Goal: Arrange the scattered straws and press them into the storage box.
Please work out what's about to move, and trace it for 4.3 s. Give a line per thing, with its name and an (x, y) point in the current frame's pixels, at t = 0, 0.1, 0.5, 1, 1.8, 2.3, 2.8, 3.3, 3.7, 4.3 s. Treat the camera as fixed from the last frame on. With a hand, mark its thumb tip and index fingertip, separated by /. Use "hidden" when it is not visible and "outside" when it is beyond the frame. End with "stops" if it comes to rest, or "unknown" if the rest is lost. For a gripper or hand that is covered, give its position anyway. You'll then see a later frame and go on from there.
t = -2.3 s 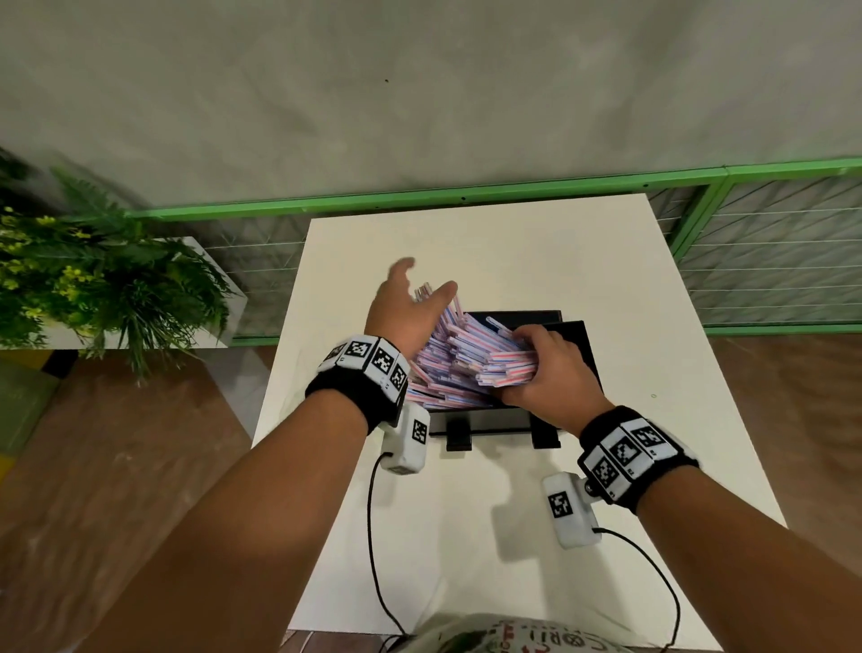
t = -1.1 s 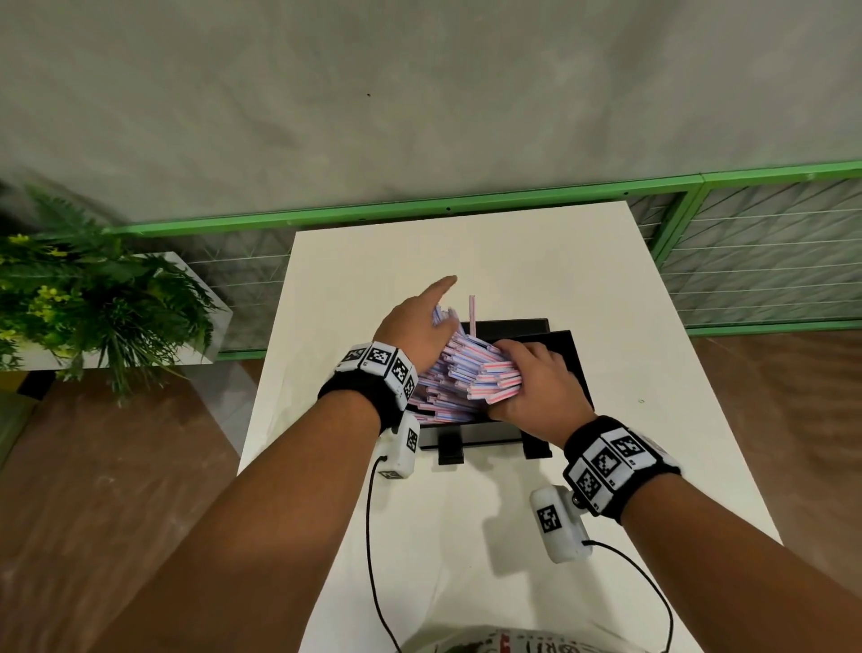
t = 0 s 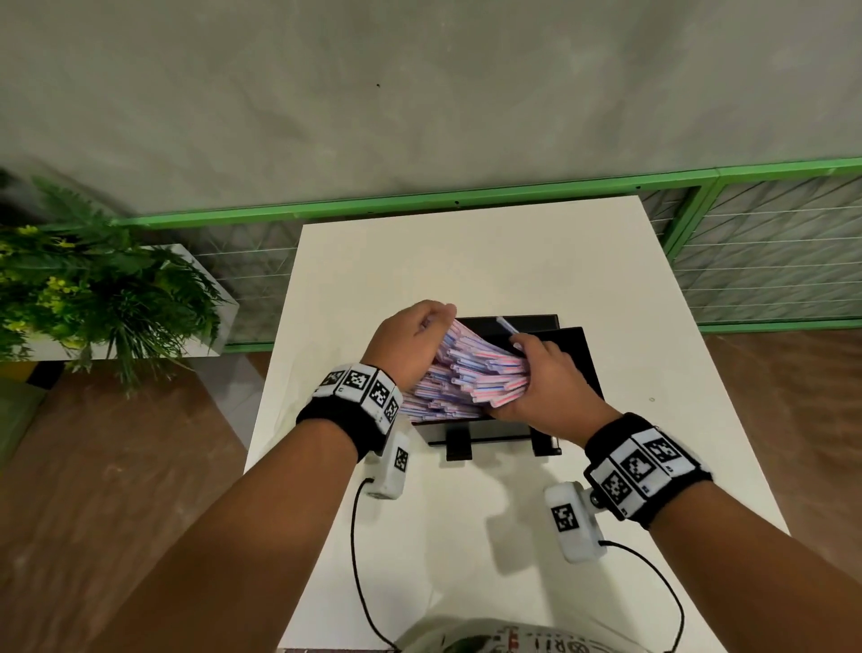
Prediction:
bundle of pink and blue striped straws: (467, 372) (467, 372) (473, 378) (455, 368) (488, 352) (510, 352) (521, 357) (492, 361) (488, 360) (516, 357)
left hand: (449, 306)/(450, 314) (443, 303)/(436, 297) (443, 317)/(412, 286) (546, 420)/(547, 337) (502, 420)/(550, 317) (528, 384)/(533, 326) (516, 322)/(528, 327) (472, 280)/(478, 282) (451, 301)/(454, 295) (475, 433)/(509, 317)
right hand: (486, 405)/(508, 342) (490, 412)/(516, 337) (536, 407)/(543, 340) (545, 372)/(539, 370) (518, 441)/(502, 415) (514, 411)/(505, 399) (513, 414)/(498, 385) (510, 416)/(510, 405) (508, 415)/(508, 402) (514, 428)/(507, 401)

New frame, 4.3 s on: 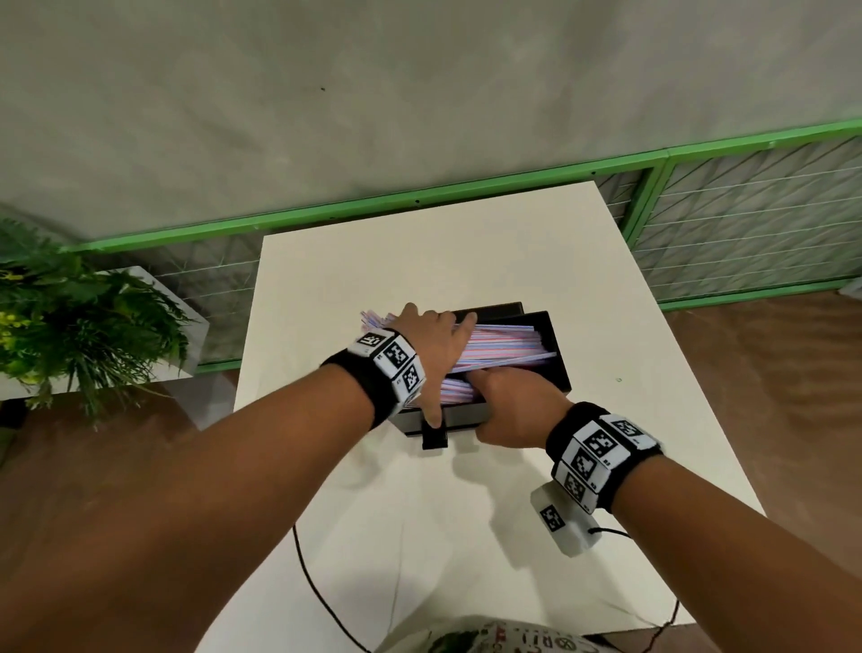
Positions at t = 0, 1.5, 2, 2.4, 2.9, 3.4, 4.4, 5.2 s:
bundle of pink and blue striped straws: (478, 351) (464, 353) (461, 353) (465, 358) (470, 363) (464, 367) (468, 367) (470, 362)
left hand: (443, 431)/(469, 313) (439, 414)/(464, 311) (442, 412)/(463, 310) (439, 412)/(460, 312) (445, 415)/(461, 319) (444, 416)/(450, 338) (450, 411)/(458, 320) (435, 413)/(445, 338)
right hand: (482, 423)/(473, 396) (479, 422)/(478, 405) (468, 426)/(464, 395) (475, 424)/(479, 395) (502, 402)/(510, 382) (526, 376)/(510, 364) (553, 363)/(543, 362) (471, 430)/(463, 412)

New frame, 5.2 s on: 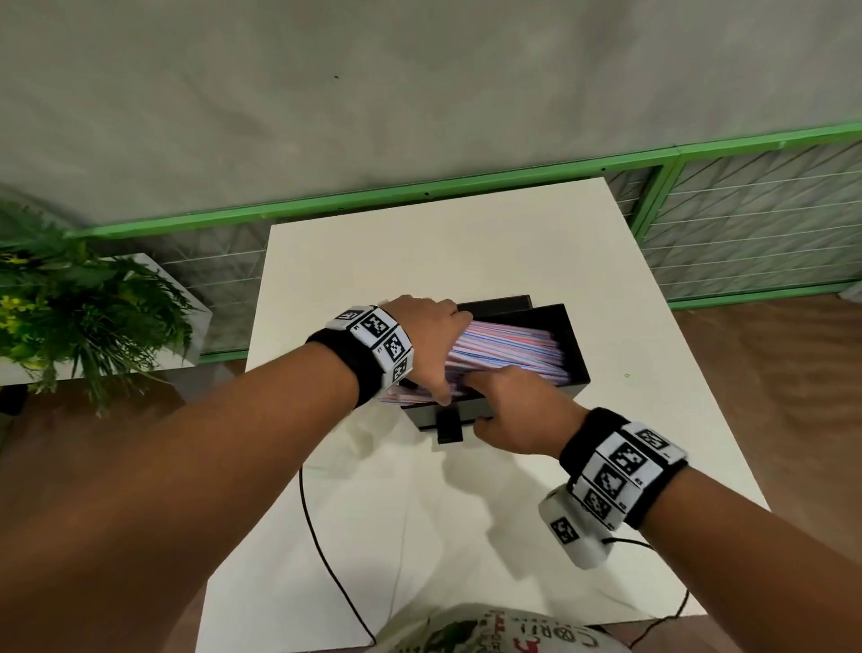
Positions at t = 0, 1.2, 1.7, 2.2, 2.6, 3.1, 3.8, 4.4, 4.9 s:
left hand: (447, 404)/(457, 330) (447, 402)/(465, 311) (460, 409)/(478, 301) (465, 414)/(483, 299) (466, 406)/(479, 305) (471, 410)/(479, 305) (392, 337)/(366, 317) (402, 335)/(377, 319) (412, 336)/(373, 322)
right hand: (483, 421)/(475, 404) (461, 414)/(462, 401) (467, 415)/(485, 407) (466, 417)/(476, 404) (469, 421)/(482, 407) (496, 415)/(495, 388) (547, 377)/(541, 335) (485, 321)/(479, 320) (558, 333)/(540, 330)

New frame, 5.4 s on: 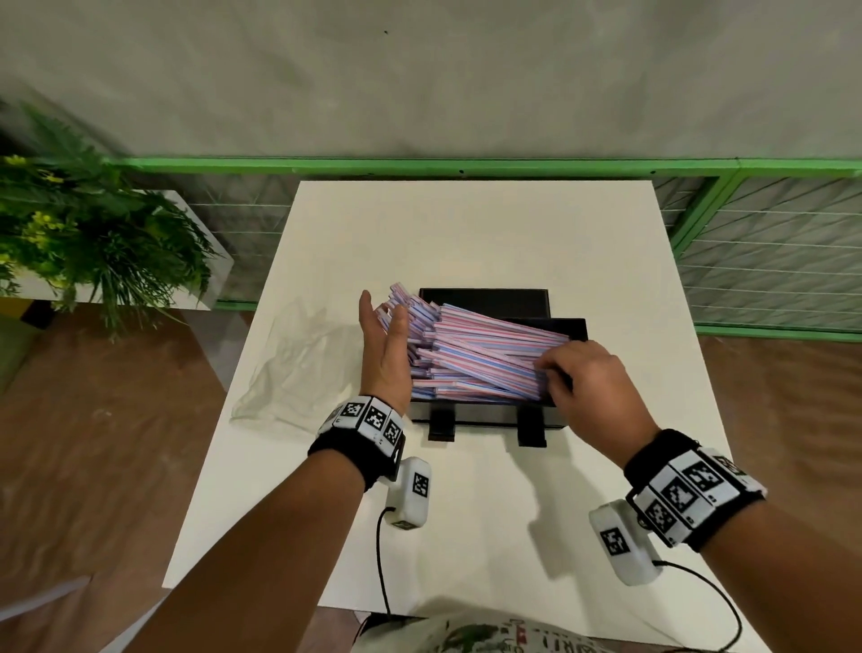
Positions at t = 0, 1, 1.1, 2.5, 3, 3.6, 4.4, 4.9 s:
bundle of pink and blue striped straws: (478, 354) (487, 344) (486, 343) (487, 343) (482, 351) (458, 349) (465, 346) (466, 341)
left hand: (397, 302)/(366, 291) (448, 412)/(493, 313) (448, 413)/(493, 313) (464, 415)/(486, 314) (475, 408)/(479, 327) (396, 279)/(383, 250) (458, 289)/(431, 293) (441, 276)/(431, 281)
right hand: (557, 377)/(542, 373) (460, 438)/(463, 402) (444, 426)/(457, 399) (482, 412)/(477, 381) (507, 405)/(502, 365) (486, 389)/(492, 325) (471, 382)/(488, 341) (472, 379)/(487, 332)

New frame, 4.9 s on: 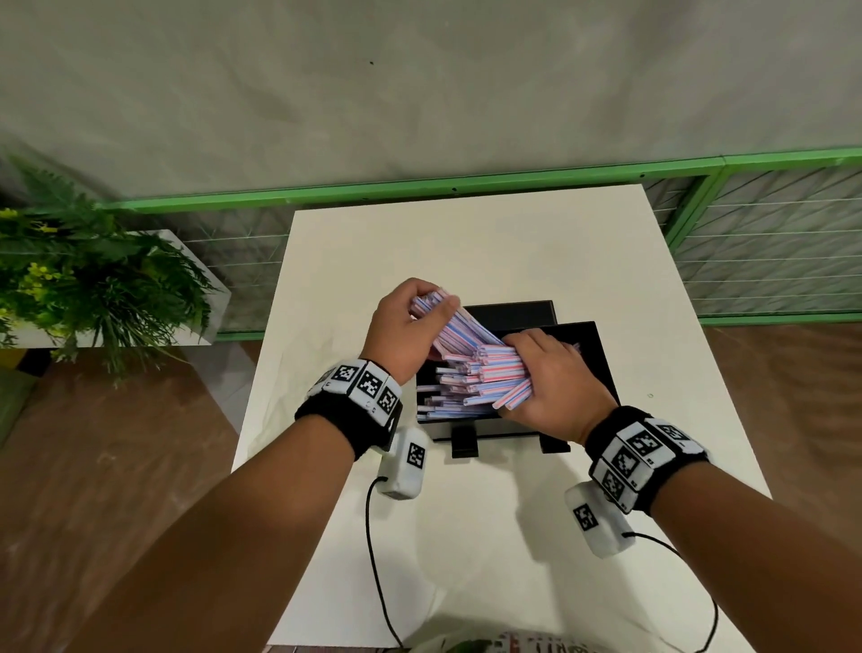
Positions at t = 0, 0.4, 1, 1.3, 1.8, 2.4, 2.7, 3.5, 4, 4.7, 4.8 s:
left hand: (452, 301)/(442, 307) (456, 314)/(446, 325) (453, 314)/(449, 320) (452, 318)/(450, 327) (451, 312)/(438, 331) (448, 298)/(442, 315) (457, 312)/(455, 332) (455, 289)/(446, 322) (431, 325)/(439, 334) (448, 334)/(442, 333) (443, 337)/(439, 338)
right hand: (492, 402)/(501, 351) (492, 404)/(503, 366) (491, 403)/(494, 352) (497, 405)/(498, 361) (494, 405)/(493, 356) (490, 401)/(497, 332) (490, 405)/(501, 349) (489, 401)/(514, 352) (484, 406)/(513, 351) stops

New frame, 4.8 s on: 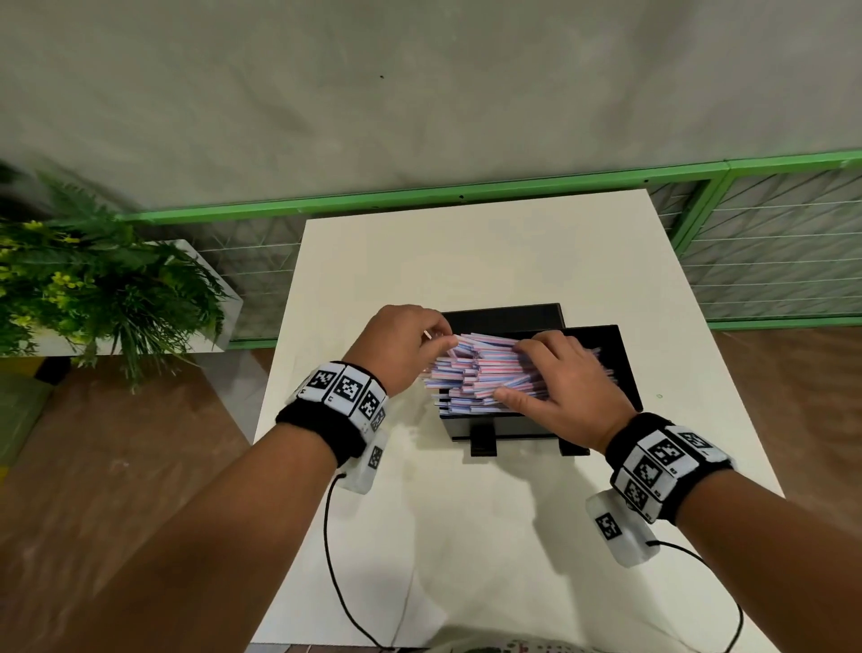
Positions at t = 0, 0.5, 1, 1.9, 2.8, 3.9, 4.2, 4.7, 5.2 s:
bundle of pink and blue striped straws: (493, 373) (492, 372) (476, 391) (521, 378) (543, 373) (542, 364) (537, 363) stops
a few striped straws: hidden (433, 338) (432, 335) (560, 253) hidden hidden hidden hidden hidden
left hand: (454, 337)/(450, 338) (416, 325)/(421, 316) (425, 332)/(429, 323) (456, 356)/(442, 308) (511, 440)/(516, 323) (510, 425)/(504, 336) (505, 427)/(504, 338) (506, 428)/(504, 335) (507, 431)/(512, 334)
right hand: (501, 390)/(516, 349) (512, 369)/(522, 346) (417, 361)/(428, 342) (542, 252)/(535, 269) (551, 435)/(534, 408) (509, 419)/(521, 410) (511, 420)/(523, 405) (514, 434)/(510, 406) (518, 439)/(506, 400)

